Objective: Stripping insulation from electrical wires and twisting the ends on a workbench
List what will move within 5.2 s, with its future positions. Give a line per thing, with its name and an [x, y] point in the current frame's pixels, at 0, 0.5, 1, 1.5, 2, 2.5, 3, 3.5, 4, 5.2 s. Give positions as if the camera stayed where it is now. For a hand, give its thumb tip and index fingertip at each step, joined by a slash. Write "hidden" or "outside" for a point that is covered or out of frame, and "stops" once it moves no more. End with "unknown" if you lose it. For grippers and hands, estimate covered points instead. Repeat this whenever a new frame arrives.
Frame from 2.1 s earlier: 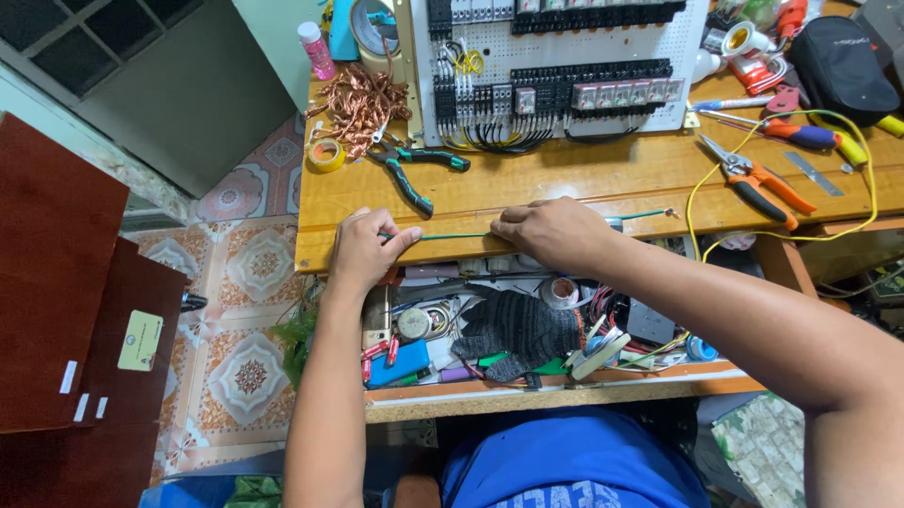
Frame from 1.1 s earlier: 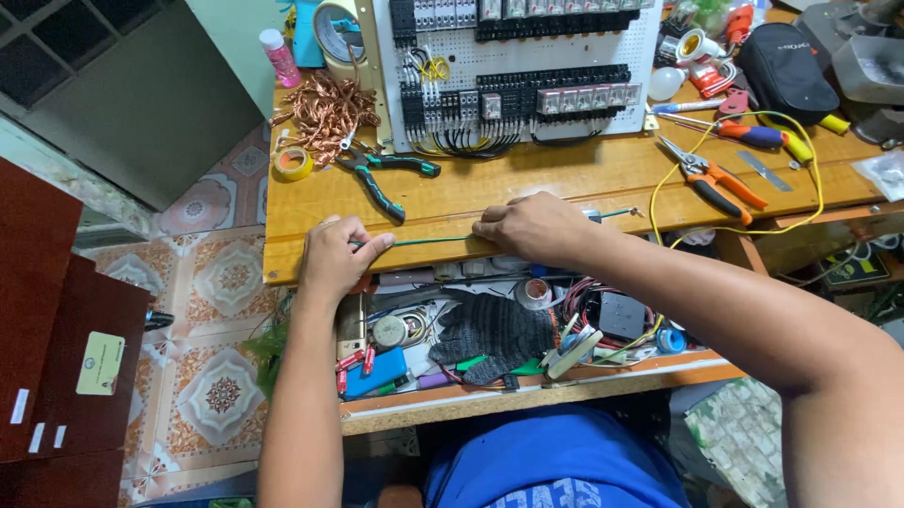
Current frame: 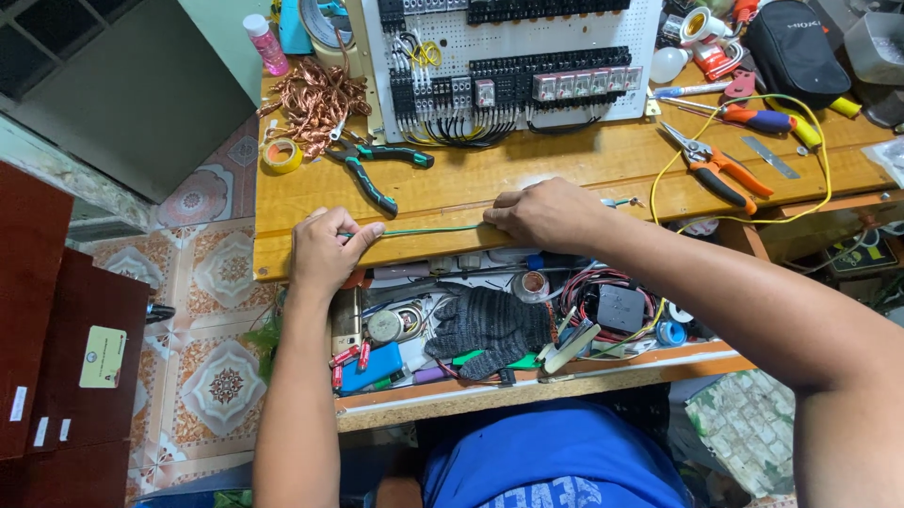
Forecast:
green insulated wire: [466, 227] [475, 225] [472, 225] [480, 225] [480, 224] [478, 224] [480, 223] stops
silver utility knife: [571, 209] [583, 209] [585, 205] [582, 208] [576, 212] [574, 212] [580, 212] [594, 209] [598, 207] [593, 214]
left hand: [380, 227]/[353, 238] [381, 225]/[353, 237] [435, 231]/[441, 224] [466, 225]/[459, 227] [466, 223]/[459, 229] [465, 223]/[459, 228] [464, 220]/[460, 226] [463, 219]/[460, 225] [462, 218]/[459, 223] [477, 217]/[475, 217]
right hand: [504, 224]/[496, 223] [515, 222]/[511, 223] [513, 224]/[511, 222] [514, 225]/[510, 224] [504, 224]/[500, 224] [503, 222]/[501, 224] [517, 219]/[505, 220] [533, 217]/[517, 220] [538, 214]/[522, 216] [532, 220]/[525, 221]

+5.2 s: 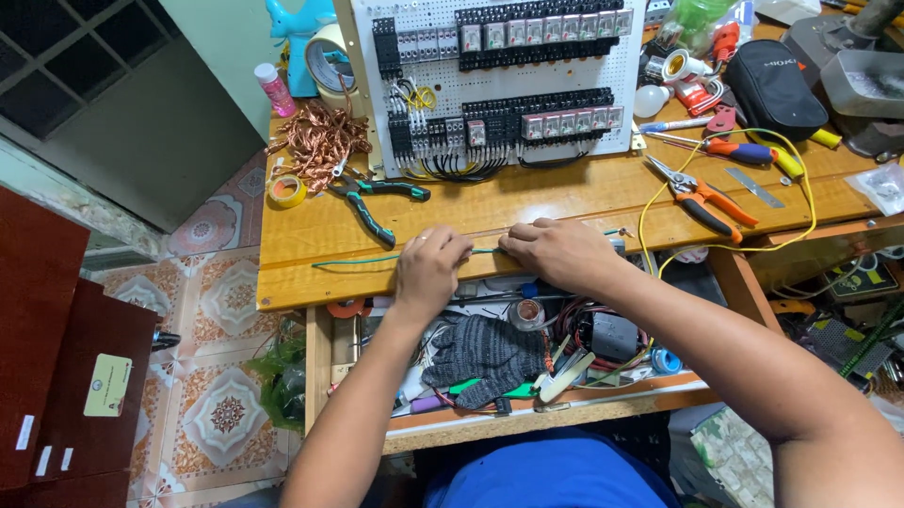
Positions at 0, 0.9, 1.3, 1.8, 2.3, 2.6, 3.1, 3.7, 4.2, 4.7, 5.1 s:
silver utility knife: [579, 246] [542, 247] [542, 245] [537, 247] [542, 245] [541, 246] [536, 244] [533, 241] [537, 238] [541, 226] [568, 239]
left hand: [470, 249]/[468, 248] [459, 253]/[476, 260] [483, 272]/[480, 261] [491, 259]/[477, 261] [489, 260]/[475, 261] [487, 259]/[475, 261] [485, 259]/[474, 258] [482, 260]/[474, 260] [475, 255]/[475, 249] [468, 252]/[472, 253] [466, 254]/[468, 254]
right hand: [521, 252]/[515, 253] [521, 253]/[510, 239] [520, 249]/[509, 232] [534, 257]/[514, 237] [542, 254]/[511, 228] [542, 251]/[506, 226] [542, 249]/[507, 225] [540, 248]/[504, 226] [535, 250]/[502, 225] [530, 235]/[522, 224] [515, 252]/[514, 247]

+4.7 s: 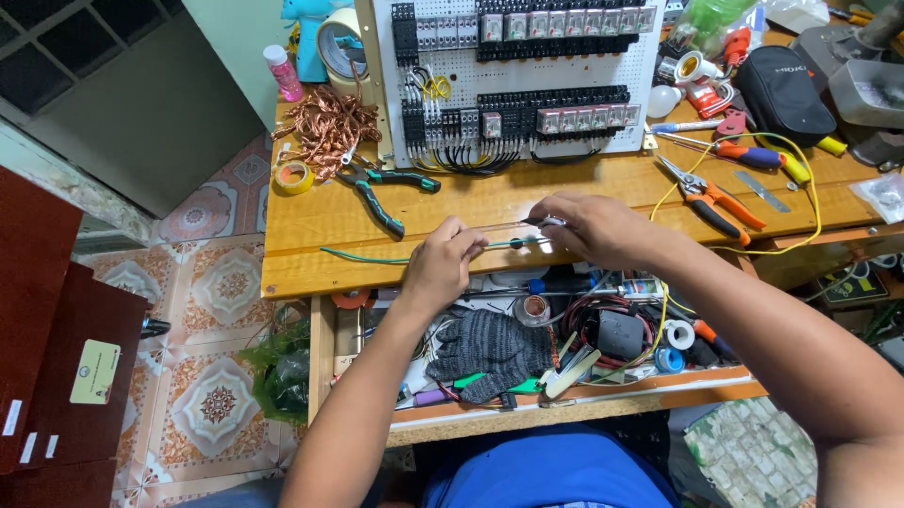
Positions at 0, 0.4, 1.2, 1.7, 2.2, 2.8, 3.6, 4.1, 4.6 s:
silver utility knife: [555, 222] [582, 236] [576, 236] [580, 234] [578, 233] [580, 230] [593, 229] [588, 234] [587, 234]
right hand: [544, 230]/[536, 220] [527, 247]/[526, 242] [513, 247]/[509, 250] [517, 248]/[511, 251] [518, 245]/[512, 248] [525, 242]/[510, 246] [534, 243]/[524, 242] [524, 249]/[520, 246] [525, 248]/[523, 247]

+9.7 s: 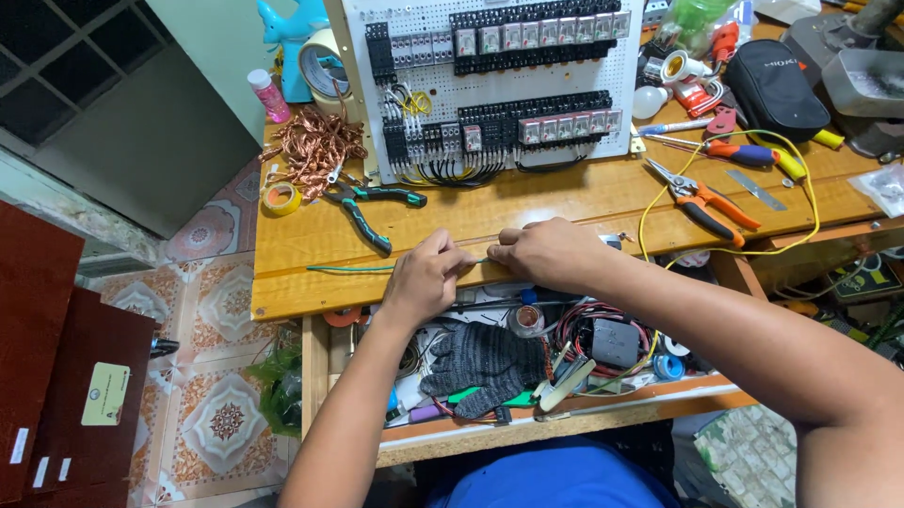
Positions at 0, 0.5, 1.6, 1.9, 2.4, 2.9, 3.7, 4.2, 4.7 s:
green insulated wire: [479, 260] [478, 262] [476, 260] [478, 261] [480, 261] [480, 261] [485, 273] stops
left hand: [455, 264]/[468, 269] [457, 263]/[466, 269] [457, 262]/[467, 268] [458, 261]/[468, 270] [457, 262]/[468, 271] [457, 263]/[468, 272] [453, 284]/[478, 282] stops

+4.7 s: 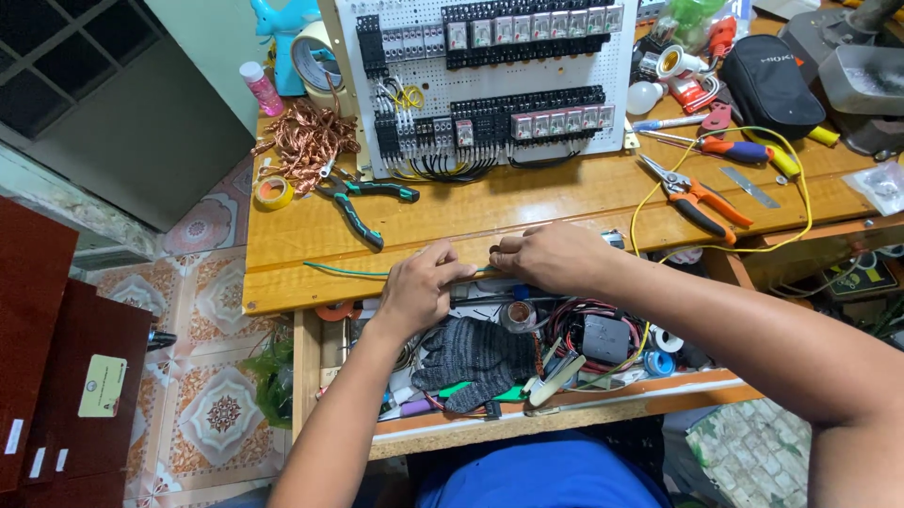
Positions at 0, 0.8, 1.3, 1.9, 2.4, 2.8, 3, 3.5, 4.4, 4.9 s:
silver utility knife: [575, 247] [591, 247] [596, 246] [601, 247] [600, 247] [609, 245] [610, 244] [615, 242] [619, 239] [629, 236]
right hand: [508, 268]/[509, 270] [532, 263]/[524, 266] [535, 263]/[529, 265] [540, 261]/[532, 262] [542, 260]/[532, 263] [549, 258]/[538, 259] [552, 258]/[540, 258] [557, 260]/[541, 256] [556, 256]/[549, 255] [564, 253]/[557, 254]

